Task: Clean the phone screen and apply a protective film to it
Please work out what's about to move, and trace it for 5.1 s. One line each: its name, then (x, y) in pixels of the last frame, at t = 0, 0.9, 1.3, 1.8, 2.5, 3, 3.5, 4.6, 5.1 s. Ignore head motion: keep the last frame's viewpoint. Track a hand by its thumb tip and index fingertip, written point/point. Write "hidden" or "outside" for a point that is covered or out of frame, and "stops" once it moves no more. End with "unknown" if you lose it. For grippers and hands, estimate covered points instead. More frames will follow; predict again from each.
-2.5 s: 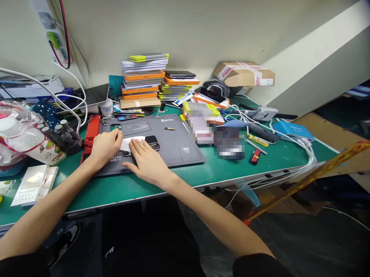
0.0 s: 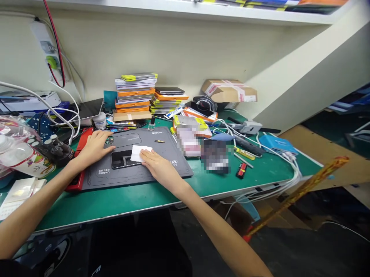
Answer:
white cleaning wipe: (140, 153) (169, 154) (183, 155) stops
clear glass screen protector: (127, 140) (127, 140) (129, 150) (130, 157) (131, 159) stops
left hand: (114, 147)/(113, 135) (111, 148)/(111, 136) (114, 158)/(114, 145) (119, 164)/(117, 147) (120, 167)/(117, 150) (121, 167)/(120, 150) (119, 167)/(118, 150) (120, 167)/(125, 150) (115, 165)/(122, 156)
right hand: (146, 164)/(136, 157) (148, 146)/(145, 127) (146, 159)/(143, 133) (146, 163)/(141, 147) (146, 163)/(143, 149) (146, 165)/(143, 149) (146, 164)/(143, 149) (147, 163)/(143, 148) (149, 162)/(146, 144)

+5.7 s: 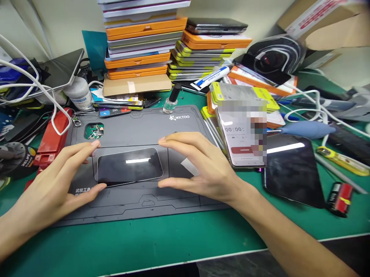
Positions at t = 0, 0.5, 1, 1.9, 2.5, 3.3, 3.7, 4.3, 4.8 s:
clear glass screen protector: (130, 165) (118, 183) (118, 184) (123, 177) (129, 166) stops
left hand: (100, 183)/(99, 143) (51, 160)/(83, 166) (77, 169)/(111, 173) (99, 198)/(113, 170) (108, 187)/(107, 153) (108, 192)/(110, 155) (107, 192)/(114, 161) (105, 192)/(116, 163) (103, 190)/(117, 167)
right hand: (156, 186)/(154, 144) (154, 195)/(154, 161) (153, 196)/(151, 159) (153, 186)/(146, 140) (149, 180)/(145, 144) (149, 179)/(147, 146) (149, 179)/(147, 147) (149, 180)/(148, 149) (149, 179)/(152, 153)

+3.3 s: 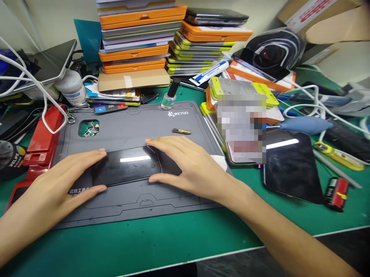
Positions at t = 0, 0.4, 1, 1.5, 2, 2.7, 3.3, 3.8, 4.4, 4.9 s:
left hand: (103, 193)/(105, 153) (103, 193)/(110, 160) (100, 193)/(112, 162) (98, 191)/(113, 166) (94, 187)/(114, 165) (91, 185)/(114, 164) (91, 187)/(113, 166) unknown
right hand: (147, 178)/(144, 144) (147, 178)/(145, 145) (147, 179)/(145, 147) (147, 178)/(150, 151) (149, 179)/(153, 148) (149, 178)/(150, 148) (150, 178)/(150, 149) (150, 179)/(152, 148) stops

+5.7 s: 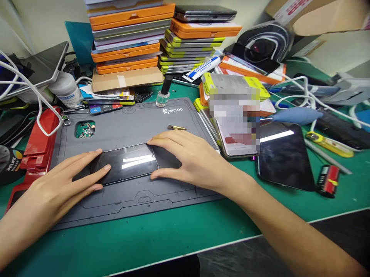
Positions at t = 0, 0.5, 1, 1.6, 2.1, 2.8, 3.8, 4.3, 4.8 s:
left hand: (94, 191)/(113, 168) (91, 188)/(112, 167) stops
right hand: (148, 176)/(147, 146) (148, 177)/(147, 146) (149, 175)/(147, 145) (148, 174)/(146, 146) (148, 175)/(147, 146) (148, 176)/(149, 150) (151, 176)/(148, 147) (150, 179)/(148, 149) (152, 175)/(149, 154)

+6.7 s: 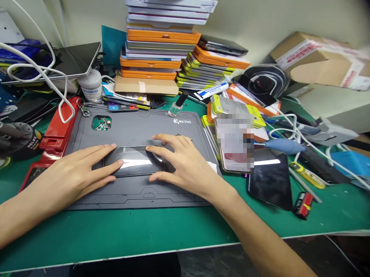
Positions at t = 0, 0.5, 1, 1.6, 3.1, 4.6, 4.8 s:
left hand: (106, 178)/(121, 164) (104, 178)/(122, 163) (105, 179)/(123, 162) (103, 178)/(123, 163) (98, 173)/(123, 162) (115, 181)/(120, 147) (115, 182)/(119, 146)
right hand: (146, 179)/(145, 151) (147, 177)/(146, 149) (159, 178)/(158, 155) (173, 162)/(161, 163) (176, 172)/(165, 177) (168, 168)/(158, 169) (166, 167)/(155, 166)

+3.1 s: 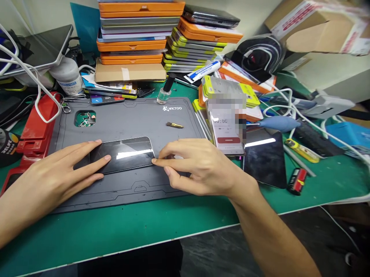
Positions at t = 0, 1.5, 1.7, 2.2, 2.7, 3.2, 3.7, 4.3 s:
left hand: (83, 173)/(110, 159) (102, 180)/(105, 144) (101, 181)/(104, 143) (103, 179)/(105, 144) (103, 180)/(106, 144) (101, 181)/(104, 142) stops
right hand: (165, 163)/(155, 169) (156, 160)/(147, 162) (154, 160)/(144, 160) (144, 161)/(131, 154) (133, 169)/(122, 147) (137, 166)/(123, 150) (142, 174)/(133, 161) (148, 185)/(142, 170)

